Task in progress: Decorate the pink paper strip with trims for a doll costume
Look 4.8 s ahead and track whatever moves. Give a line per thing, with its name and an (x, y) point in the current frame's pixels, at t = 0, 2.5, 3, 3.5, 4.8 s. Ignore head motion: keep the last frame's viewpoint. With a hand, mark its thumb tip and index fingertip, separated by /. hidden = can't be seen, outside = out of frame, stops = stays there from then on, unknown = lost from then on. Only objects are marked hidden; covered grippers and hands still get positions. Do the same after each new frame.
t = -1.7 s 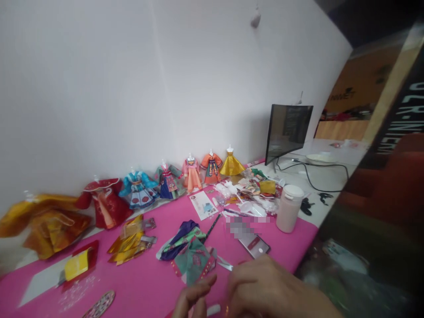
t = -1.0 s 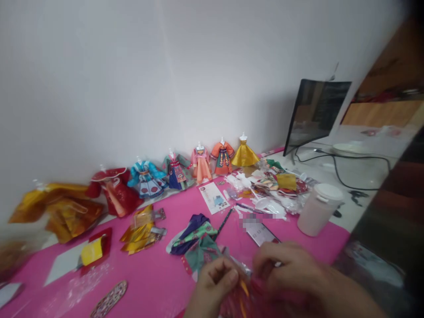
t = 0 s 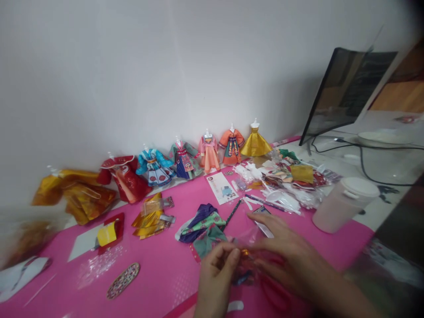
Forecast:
clear plastic bag of colorful trims: (246, 263) (241, 178) (247, 178) (243, 182) (243, 182)
right hand: (258, 257)/(249, 254) (240, 159)/(241, 161) (247, 159)/(248, 160) (250, 179)/(250, 175) outside

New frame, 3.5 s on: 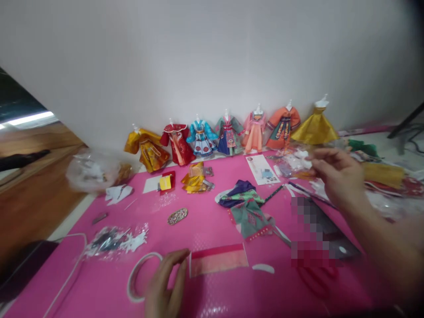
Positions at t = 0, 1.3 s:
left hand: (183, 265)/(187, 255) (153, 296)/(156, 296)
right hand: (311, 159)/(313, 154) (256, 299)/(246, 299)

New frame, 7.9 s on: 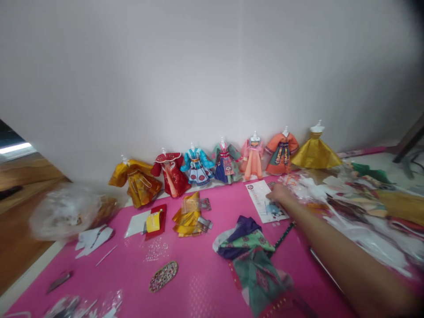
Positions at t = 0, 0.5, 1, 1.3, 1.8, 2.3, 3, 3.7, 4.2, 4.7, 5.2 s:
clear sheet of pearl stickers: (156, 249) (156, 249) (156, 249) (156, 249) (156, 249) (157, 254) (143, 257) outside outside outside outside

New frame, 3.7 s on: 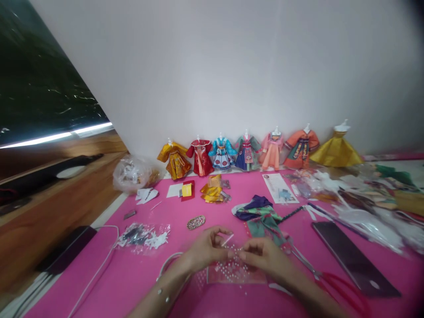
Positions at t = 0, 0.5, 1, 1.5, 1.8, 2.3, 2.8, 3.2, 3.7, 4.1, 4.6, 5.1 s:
clear sheet of pearl stickers: (233, 265) (264, 276) (266, 292) outside outside outside outside outside outside outside outside outside
left hand: (236, 255)/(231, 236) (191, 284)/(190, 282) (177, 292)/(179, 285) outside outside outside outside outside outside outside outside outside
right hand: (236, 255)/(242, 262) (274, 273)/(271, 267) (278, 299)/(272, 281) outside/(269, 297) outside/(267, 304) outside/(268, 300) outside/(267, 297) outside/(267, 291) outside/(272, 291) outside/(272, 293) outside/(273, 294) outside/(275, 295)

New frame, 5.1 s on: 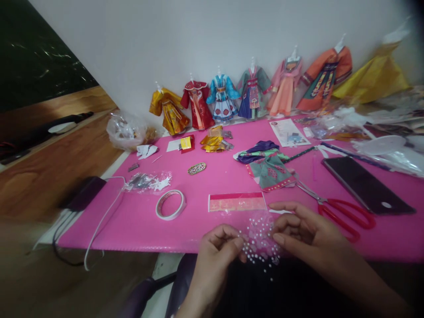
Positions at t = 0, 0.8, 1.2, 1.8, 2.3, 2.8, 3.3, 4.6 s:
clear sheet of pearl stickers: (258, 240) (265, 252) (270, 260) (270, 257) (270, 259) (272, 261) (273, 264) (272, 254)
left hand: (243, 237)/(241, 241) (264, 247)/(261, 256) (270, 255)/(266, 261) (267, 252)/(257, 257) (263, 256)/(262, 265) (265, 256)/(262, 264) (265, 258)/(261, 265) (266, 255)/(258, 260)
right hand: (271, 232)/(270, 211) (275, 248)/(266, 254) (278, 250)/(272, 262) (278, 248)/(271, 260) (276, 252)/(271, 259) (281, 250)/(277, 265) stops

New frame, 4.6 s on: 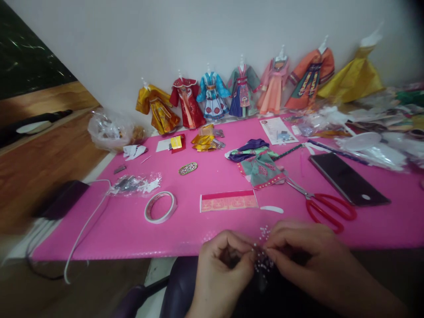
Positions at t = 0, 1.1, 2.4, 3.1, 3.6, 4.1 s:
clear sheet of pearl stickers: (262, 254) (257, 242) (223, 175) stops
left hand: (257, 254)/(249, 260) (247, 231)/(238, 234) (249, 232)/(242, 240) (248, 248)/(251, 248) (253, 246)/(255, 252) (252, 240)/(246, 246)
right hand: (270, 247)/(270, 263) (279, 227)/(286, 237) (279, 224)/(275, 233) (278, 242)/(269, 249) (278, 242)/(270, 249) (275, 239)/(267, 245)

